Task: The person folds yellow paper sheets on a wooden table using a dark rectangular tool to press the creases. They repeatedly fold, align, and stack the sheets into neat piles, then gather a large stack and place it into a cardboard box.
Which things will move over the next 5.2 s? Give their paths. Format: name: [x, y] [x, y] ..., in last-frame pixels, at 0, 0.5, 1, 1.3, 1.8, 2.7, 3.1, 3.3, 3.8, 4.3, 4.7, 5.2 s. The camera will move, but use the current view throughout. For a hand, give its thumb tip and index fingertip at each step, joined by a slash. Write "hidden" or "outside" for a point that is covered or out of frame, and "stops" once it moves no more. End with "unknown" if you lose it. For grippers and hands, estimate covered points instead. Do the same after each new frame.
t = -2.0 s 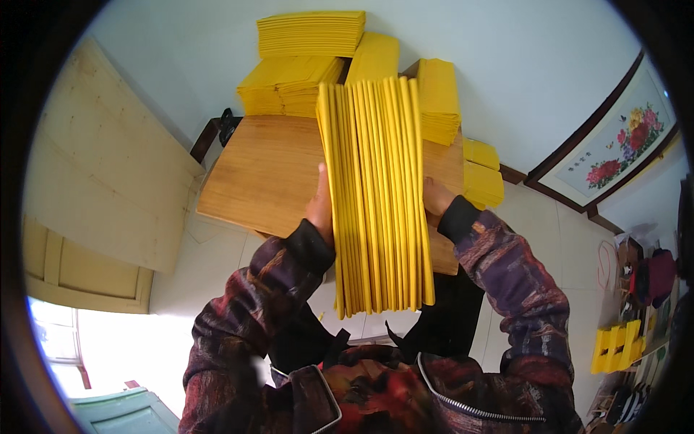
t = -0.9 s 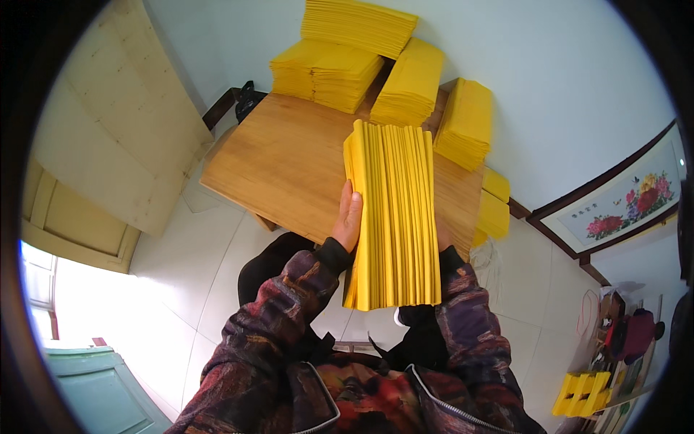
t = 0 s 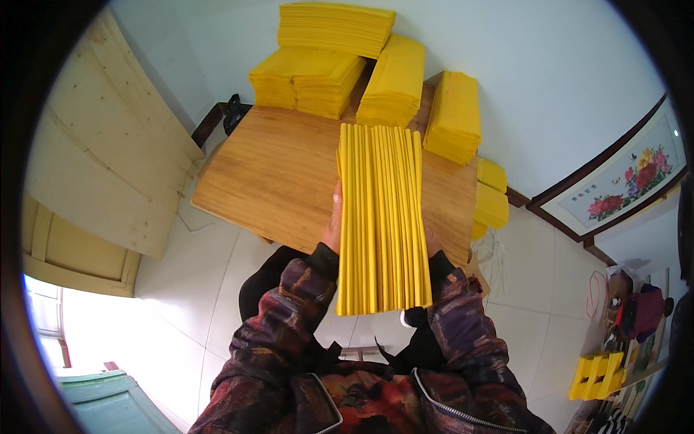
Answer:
stack of folded yellow paper: [383, 217] [378, 212] [379, 214] [381, 216] [395, 131] [409, 182] [380, 215] [377, 195] [373, 221] [377, 228] [378, 228] [387, 223]
left hand: [331, 194]/[353, 186] [326, 191]/[346, 180] [328, 193]/[355, 186] [332, 191]/[354, 182] [324, 158]/[325, 129] [323, 159]/[355, 146] [304, 163]/[333, 136] [311, 184]/[340, 153] [327, 212]/[334, 177] [336, 202]/[340, 179] [339, 193]/[344, 178] [350, 193]/[351, 176]
right hand: [421, 205]/[401, 211] [425, 202]/[405, 202] [424, 207]/[402, 206] [421, 207]/[401, 205] [436, 165]/[426, 143] [451, 167]/[431, 150] [441, 160]/[424, 144] [444, 196]/[417, 165] [444, 212]/[424, 177] [424, 203]/[414, 189] [421, 202]/[407, 190] [430, 199]/[413, 192]

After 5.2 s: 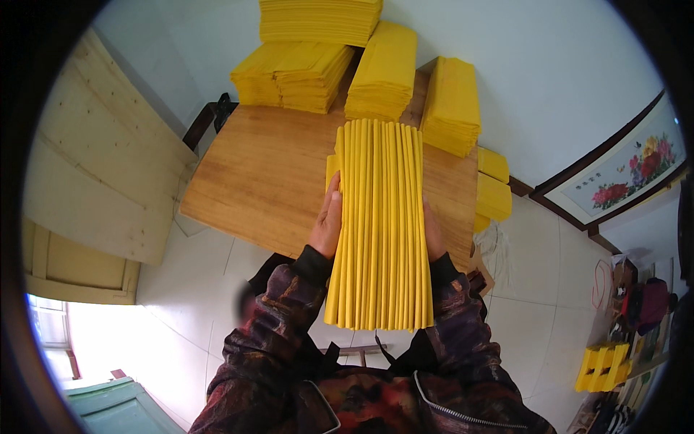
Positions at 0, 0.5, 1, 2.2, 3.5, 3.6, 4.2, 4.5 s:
stack of folded yellow paper: [381, 224] [395, 222] [388, 223] [340, 220] [396, 230] [398, 230] [400, 226] [408, 219]
left hand: [338, 194]/[340, 175] [348, 190]/[349, 172] [333, 185]/[348, 169] [294, 177]/[297, 159] [406, 191]/[376, 163] [409, 190]/[380, 163] [334, 190]/[344, 184] [358, 204]/[380, 197]

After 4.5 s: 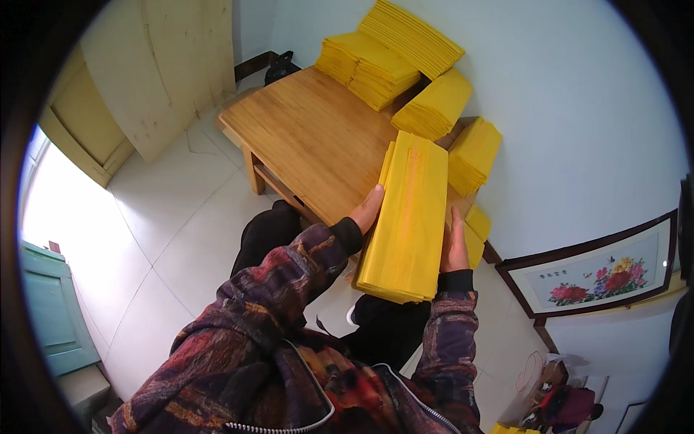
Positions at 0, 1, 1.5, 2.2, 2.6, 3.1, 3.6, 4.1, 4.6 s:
stack of folded yellow paper: [407, 217] [416, 224] [407, 220] [381, 184] [374, 183] stops
left hand: [379, 184]/[392, 191] [395, 191]/[394, 191] [385, 194]/[393, 197] [353, 150]/[360, 165] [340, 140]/[344, 153] [299, 145]/[316, 166] [284, 145]/[309, 164] unknown
right hand: [456, 221]/[447, 209] [453, 224]/[427, 220] [443, 219]/[426, 211] [397, 182]/[388, 182] [407, 210]/[400, 202] [394, 249]/[389, 236] [454, 301]/[446, 289] [362, 273]/[363, 262] [370, 283]/[370, 283]

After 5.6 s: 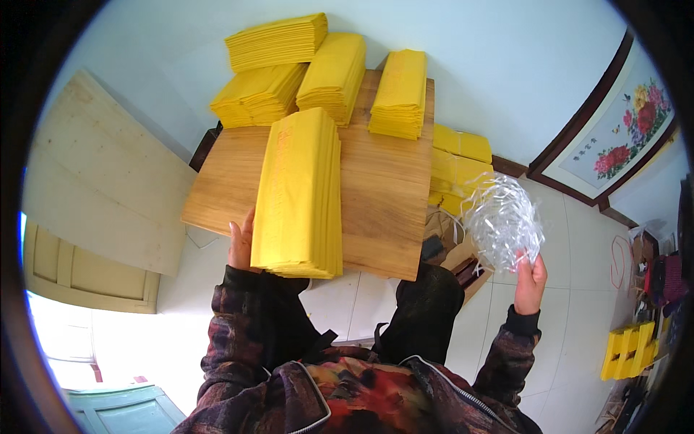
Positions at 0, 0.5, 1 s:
bundle of white plastic string: [502, 222] [442, 318] [414, 326]
left hand: [230, 224]/[258, 211] [399, 350]/[408, 281] [385, 313]/[395, 295]
right hand: [524, 258]/[521, 247] [467, 357]/[456, 355] [480, 319]/[481, 314]

